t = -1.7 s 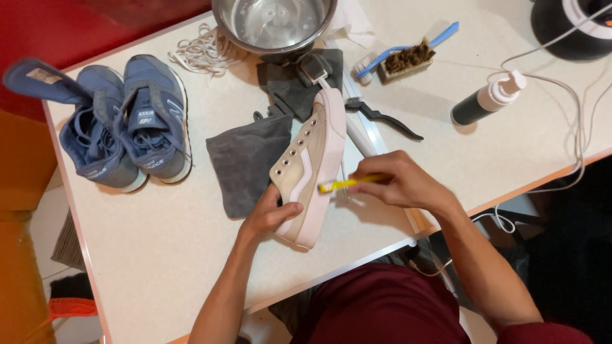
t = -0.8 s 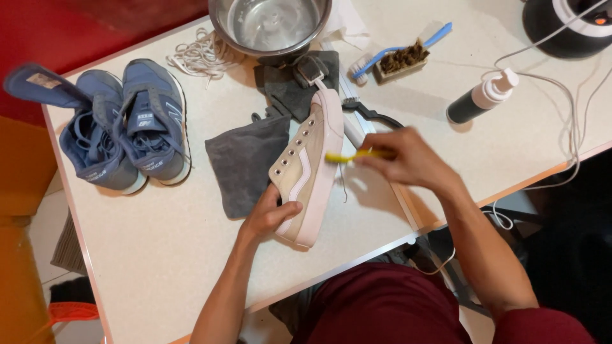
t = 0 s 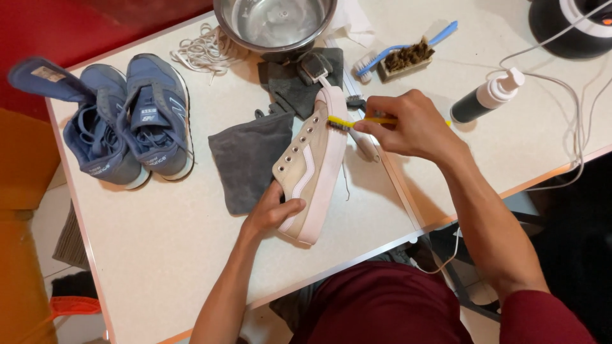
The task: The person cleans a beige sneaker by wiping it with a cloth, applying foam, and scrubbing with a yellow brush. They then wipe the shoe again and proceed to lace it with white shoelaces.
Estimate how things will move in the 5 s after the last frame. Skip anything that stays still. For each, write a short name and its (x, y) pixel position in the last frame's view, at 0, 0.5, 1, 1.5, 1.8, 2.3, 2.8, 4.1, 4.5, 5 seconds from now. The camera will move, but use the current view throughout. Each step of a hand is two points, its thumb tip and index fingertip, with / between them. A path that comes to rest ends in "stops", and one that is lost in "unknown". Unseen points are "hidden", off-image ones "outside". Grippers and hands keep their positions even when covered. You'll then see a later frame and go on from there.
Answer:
yellow brush: (381, 121) (380, 135) (371, 149) (359, 175) (371, 166) (363, 171) (351, 196) (381, 162) (382, 168) (350, 214)
right hand: (360, 127)/(370, 127) (361, 143)/(369, 137) (355, 154)/(358, 149) (343, 181)/(332, 179) (356, 173)/(342, 173) (353, 178)/(337, 176) (339, 207)/(325, 205) (368, 165)/(352, 161) (363, 179)/(351, 168) (337, 232)/(320, 231)

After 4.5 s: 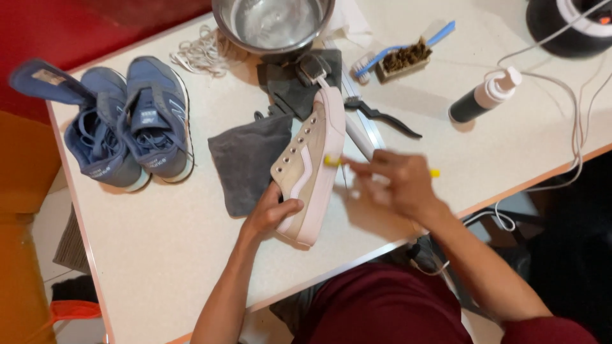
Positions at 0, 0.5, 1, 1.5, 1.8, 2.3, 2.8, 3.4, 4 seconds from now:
beige sneaker: (311, 169) (311, 169) (310, 167) (310, 166) (311, 167) (310, 168) (311, 167) (276, 185) (184, 154)
yellow brush: (379, 167) (348, 213) (382, 148) (332, 200) (351, 164) (356, 157) (333, 61) (360, 82) (360, 82)
gray wiping cloth: (248, 162) (248, 162) (248, 162) (248, 162) (248, 162) (248, 162) (248, 162) (248, 162) (281, 201)
left hand: (304, 205)/(302, 174) (305, 204)/(305, 178) (306, 201)/(306, 175) (305, 202)/(304, 173) (306, 203)/(307, 176) (307, 204)/(304, 180) (301, 198)/(308, 176) (247, 219)/(251, 166) (195, 209)/(209, 140)
right hand: (361, 178)/(349, 168) (335, 231)/(319, 230) (357, 159)/(349, 157) (326, 223)/(309, 227) (338, 194)/(320, 188) (354, 188)/(330, 178) (350, 73)/(335, 65) (337, 109)/(324, 96) (321, 215)/(326, 215)

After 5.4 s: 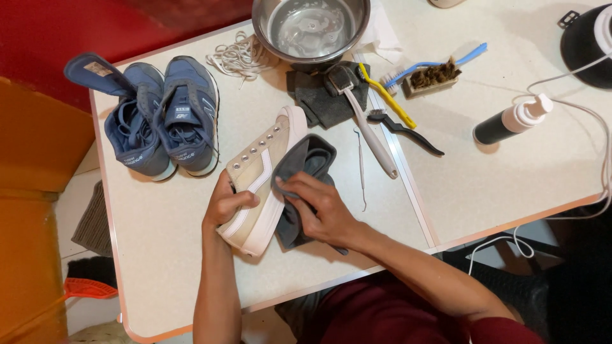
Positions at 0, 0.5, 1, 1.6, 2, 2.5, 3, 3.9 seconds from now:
beige sneaker: (263, 182) (260, 163) (262, 160) (265, 157) (260, 156) (258, 155) (222, 158) (316, 183)
gray wiping cloth: (306, 186) (306, 225) (307, 187) (315, 204) (326, 196) (318, 202) (303, 197) (257, 144)
left hand: (259, 199)/(261, 169) (258, 181)/(251, 149) (260, 180)/(254, 147) (267, 180)/(259, 148) (261, 179)/(248, 143) (260, 177)/(246, 144) (202, 189)/(200, 136) (351, 232)/(341, 220)
right hand: (288, 191)/(277, 195) (315, 203)/(306, 198) (307, 136)/(297, 140) (302, 229)/(297, 236) (365, 160)/(351, 156) (319, 214)/(306, 215) (319, 241)/(297, 221) (257, 85)/(255, 85)

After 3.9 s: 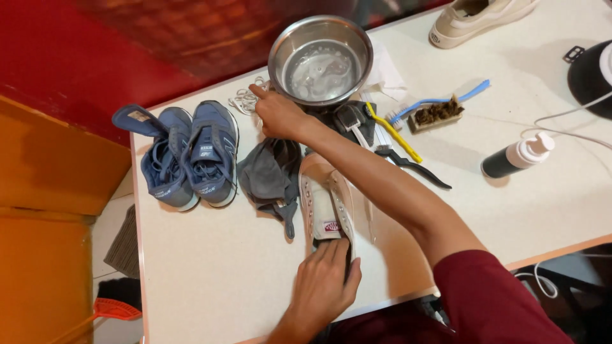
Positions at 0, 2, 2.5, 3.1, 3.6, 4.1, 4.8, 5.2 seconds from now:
white shoelace: (251, 98) (344, 281) (353, 304) (346, 265) (389, 254) (370, 212) (381, 247) (372, 245)
left hand: (358, 260)/(349, 249) (50, 226)/(99, 237) outside (133, 318)/(128, 312) (336, 228)/(323, 254) (340, 215)/(355, 199) (323, 197)/(322, 190) (332, 191)/(331, 178)

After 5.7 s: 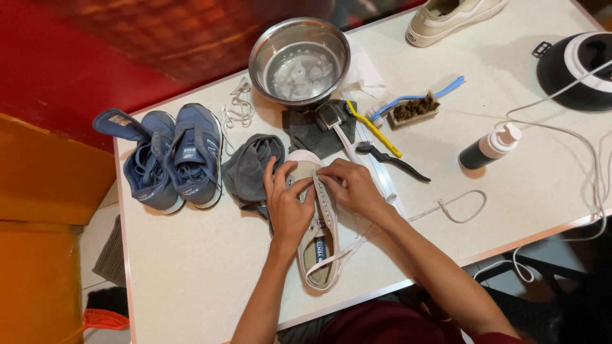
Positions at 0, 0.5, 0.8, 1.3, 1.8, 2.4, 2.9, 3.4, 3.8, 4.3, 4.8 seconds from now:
beige sneaker: (316, 218) (318, 220) (322, 231) (318, 228) (317, 228) (317, 228) (314, 229) (309, 227) (322, 228) (322, 228) (327, 224)
white shoelace: (356, 245) (352, 254) (357, 262) (273, 232) (308, 216) (303, 231) (297, 240) (316, 232) (336, 224) (382, 236) (418, 247)
left hand: (312, 185)/(312, 179) (325, 186)/(322, 183) (320, 201)/(320, 202) (159, 294)/(152, 297) (277, 283)/(277, 274) (178, 325)/(188, 320) (171, 338)/outside unknown
right hand: (321, 176)/(315, 172) (332, 185)/(324, 177) (340, 197)/(335, 188) (353, 197)/(340, 189) (364, 263)/(363, 260) (563, 176)/(575, 164) (333, 217)/(332, 198) (354, 214)/(351, 203) (399, 236)/(390, 220) (504, 231)/(514, 239) (574, 166)/(574, 174)

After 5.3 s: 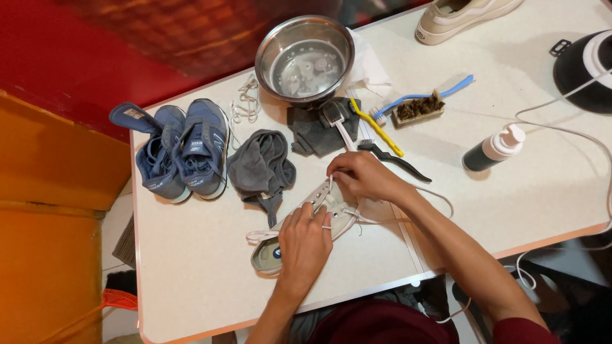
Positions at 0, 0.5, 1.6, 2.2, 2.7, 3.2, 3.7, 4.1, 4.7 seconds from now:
white shoelace: (368, 220) (363, 236) (364, 234) (302, 207) (210, 215) (212, 219) (216, 224) (223, 225) (218, 232)
left hand: (329, 213)/(325, 207) (320, 208)/(315, 205) (328, 200)/(324, 198) (265, 231)/(266, 219) (75, 232)/(75, 245) (78, 260)/(81, 249) (80, 272)/(87, 267) (145, 244)/(125, 240) (320, 201)/(318, 202)
right hand: (333, 175)/(330, 177) (340, 188)/(335, 188) (333, 188)/(329, 189) (336, 205)/(333, 192) (339, 200)/(334, 191) (334, 204)/(332, 184) (339, 209)/(336, 202) (331, 205)/(335, 205) (333, 190)/(334, 191)

